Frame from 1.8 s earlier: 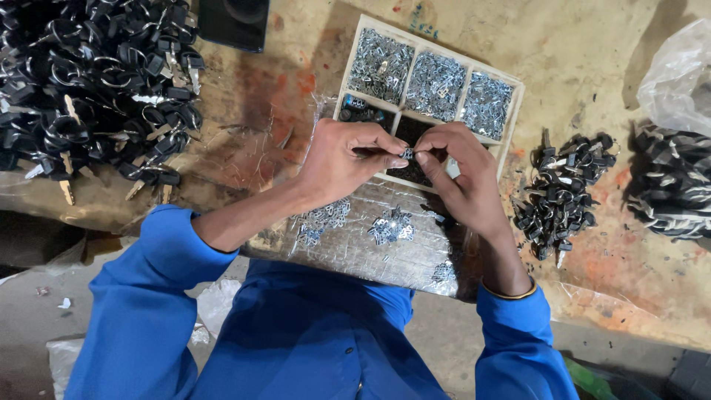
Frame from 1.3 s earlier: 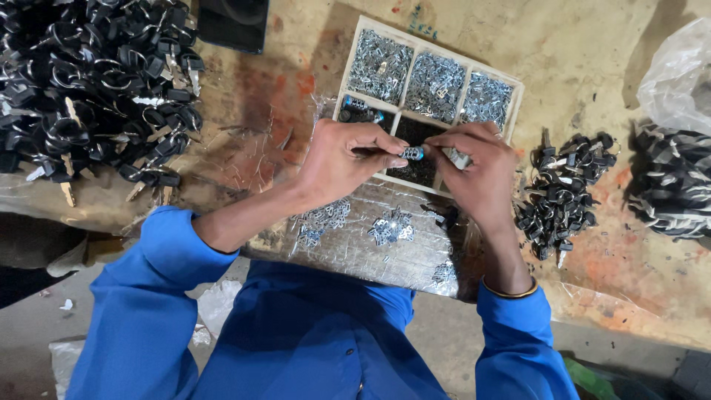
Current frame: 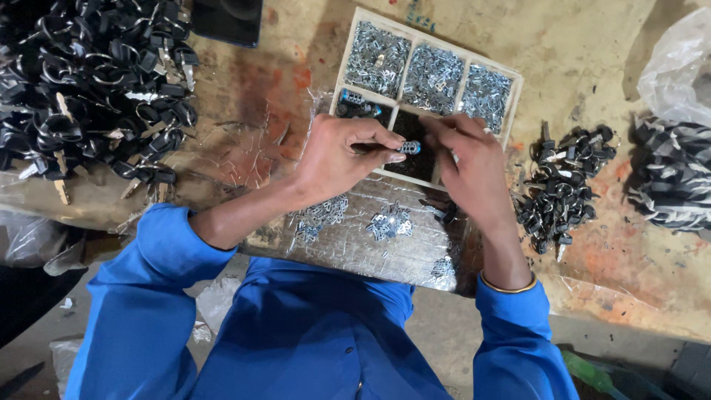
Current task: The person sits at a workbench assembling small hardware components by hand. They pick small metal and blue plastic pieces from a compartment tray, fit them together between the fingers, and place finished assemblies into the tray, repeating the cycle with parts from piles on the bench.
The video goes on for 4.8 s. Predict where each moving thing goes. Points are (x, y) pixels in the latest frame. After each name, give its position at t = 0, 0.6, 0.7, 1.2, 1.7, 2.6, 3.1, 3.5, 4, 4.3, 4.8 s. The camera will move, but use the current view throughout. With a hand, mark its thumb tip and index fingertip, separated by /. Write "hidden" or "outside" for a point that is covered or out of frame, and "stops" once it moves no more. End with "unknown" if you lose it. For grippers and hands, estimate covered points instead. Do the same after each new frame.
small metal lock cylinder with blue end: (409, 147) (404, 173) (393, 194) (277, 265) (328, 296) (353, 297) (353, 296) (348, 298) (349, 298) (324, 295) (330, 299)
left hand: (398, 154)/(397, 142) (392, 179)/(389, 166) (380, 200)/(377, 185) (272, 277)/(262, 260) (321, 306)/(320, 293) (343, 309)/(342, 296) (346, 309)/(343, 296) (342, 311)/(341, 297) (339, 309)/(339, 298) (316, 308)/(312, 298) (324, 311)/(320, 299)
right hand: (435, 142)/(422, 117) (444, 259)/(437, 242) (436, 269)/(438, 255) (313, 302)/(327, 268) (351, 326)/(351, 321) (395, 308)/(393, 290) (392, 330)/(387, 323) (367, 311)/(369, 308) (356, 314)/(373, 306) (339, 298)/(335, 285) (358, 311)/(356, 309)

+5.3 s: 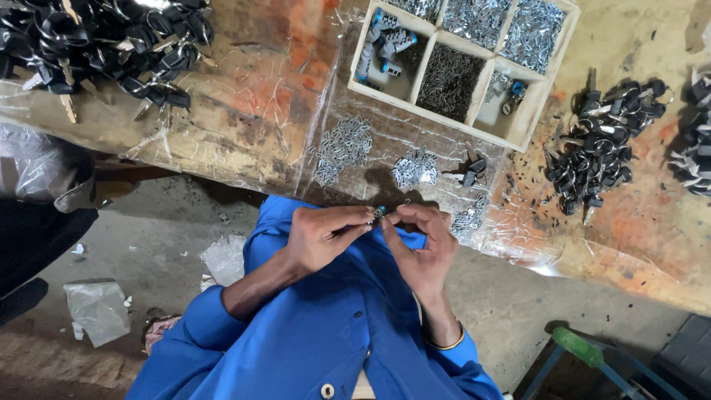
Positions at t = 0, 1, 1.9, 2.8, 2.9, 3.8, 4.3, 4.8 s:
small metal lock cylinder with blue end: (377, 214) (367, 214) (356, 206) (373, 208) stops
left hand: (367, 227)/(367, 215) (363, 224)/(360, 210) (348, 218)/(347, 209) (364, 224)/(363, 209) (363, 223)/(363, 211) (358, 221)/(356, 208) stops
right hand: (385, 223)/(402, 210) (379, 222)/(376, 207) (357, 220)/(368, 204) (386, 222)/(395, 212) (383, 222)/(406, 209) (398, 213)/(409, 193) (400, 229)/(399, 219) (377, 218)/(397, 208)

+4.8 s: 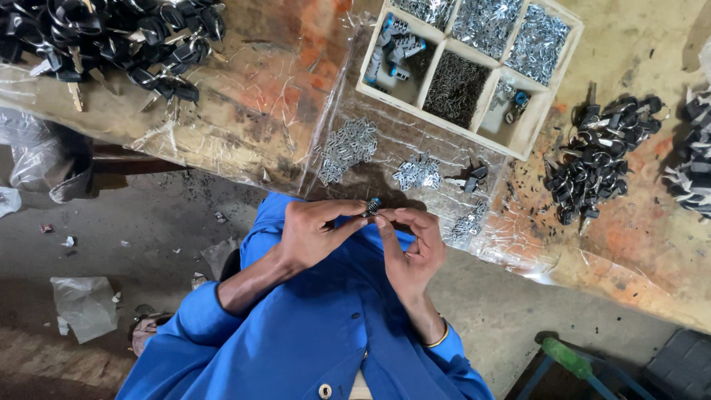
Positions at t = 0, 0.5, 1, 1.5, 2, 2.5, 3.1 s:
small metal lock cylinder with blue end: (372, 207) (382, 218) (394, 208) (405, 223) hidden hidden hidden
black-headed key set: (473, 178) (473, 178) (490, 203) (428, 228) hidden hidden (584, 139)
left hand: (362, 220)/(359, 207) (362, 227)/(372, 219) (389, 219)/(395, 198) (393, 228)/(395, 212) (372, 251)/(370, 230) (399, 197)/(401, 186) (398, 71)/(393, 72)
right hand: (379, 219)/(400, 209) (375, 229)/(384, 206) (470, 204)/(493, 199) (417, 227)/(423, 214) (583, 173)/(595, 160) (601, 160)/(607, 157) (500, 187)/(516, 174)

